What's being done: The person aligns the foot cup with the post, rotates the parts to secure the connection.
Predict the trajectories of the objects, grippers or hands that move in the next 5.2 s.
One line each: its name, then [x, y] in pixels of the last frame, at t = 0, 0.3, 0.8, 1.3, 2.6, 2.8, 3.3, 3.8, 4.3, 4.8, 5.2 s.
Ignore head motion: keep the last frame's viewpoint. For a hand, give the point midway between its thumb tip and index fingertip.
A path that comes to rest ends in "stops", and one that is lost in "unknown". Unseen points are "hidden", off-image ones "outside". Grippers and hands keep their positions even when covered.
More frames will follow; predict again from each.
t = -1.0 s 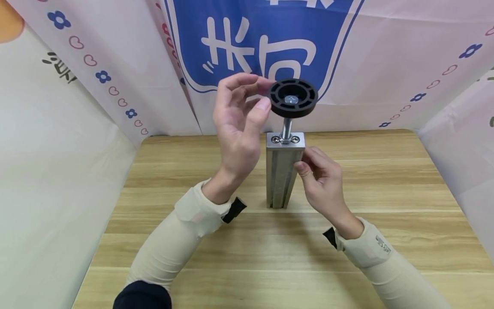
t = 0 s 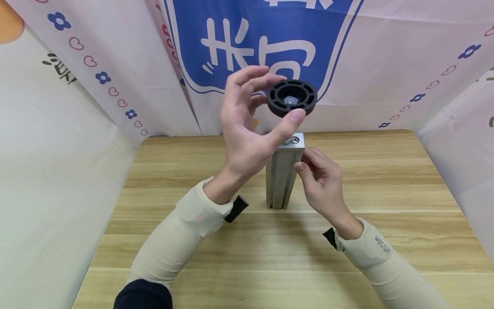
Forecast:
left hand: [275, 93] [271, 97] [265, 91] [259, 93] [264, 97] [263, 96] [255, 91] [281, 97] [269, 95] [262, 91] [258, 89]

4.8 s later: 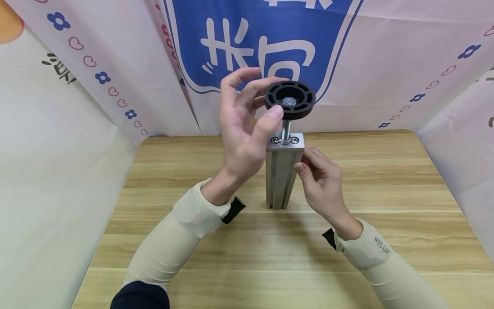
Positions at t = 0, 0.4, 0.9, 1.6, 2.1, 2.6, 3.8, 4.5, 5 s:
left hand: [261, 91] [257, 88] [251, 88] [278, 95] [268, 96] [267, 97] [265, 96] [275, 95] [273, 97]

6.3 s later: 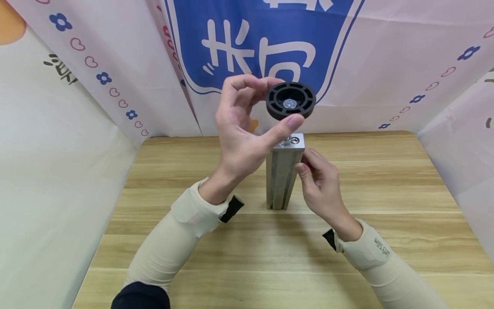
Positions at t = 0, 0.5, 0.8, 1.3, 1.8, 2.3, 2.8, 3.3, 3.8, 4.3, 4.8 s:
black foot cup with threaded stem: [290, 103] [291, 104] [290, 104] [290, 104] [290, 104] [290, 104] [290, 104] [290, 104] [287, 102] [273, 96] [261, 93]
left hand: [274, 103] [271, 104] [269, 114] [267, 133] [266, 144] [268, 144] [269, 146] [271, 146] [269, 145] [262, 142] [258, 143]
right hand: [286, 155] [287, 155] [288, 155] [288, 158] [288, 160] [289, 169] [283, 181] [279, 183] [280, 182] [282, 181] [285, 181]

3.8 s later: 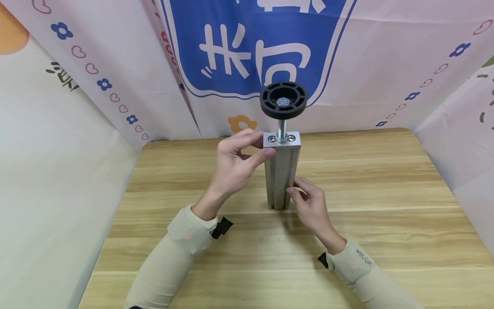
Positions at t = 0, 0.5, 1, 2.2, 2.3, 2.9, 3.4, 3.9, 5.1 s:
black foot cup with threaded stem: [283, 102] [269, 97] [257, 94] [205, 105] [202, 108] [192, 130] [190, 145] [193, 157] [199, 179]
left hand: [266, 145] [260, 141] [256, 142] [235, 142] [234, 143] [227, 151] [224, 160] [224, 168] [224, 183]
right hand: [279, 182] [281, 180] [284, 180] [292, 169] [292, 170] [290, 165] [286, 167] [282, 170] [274, 175]

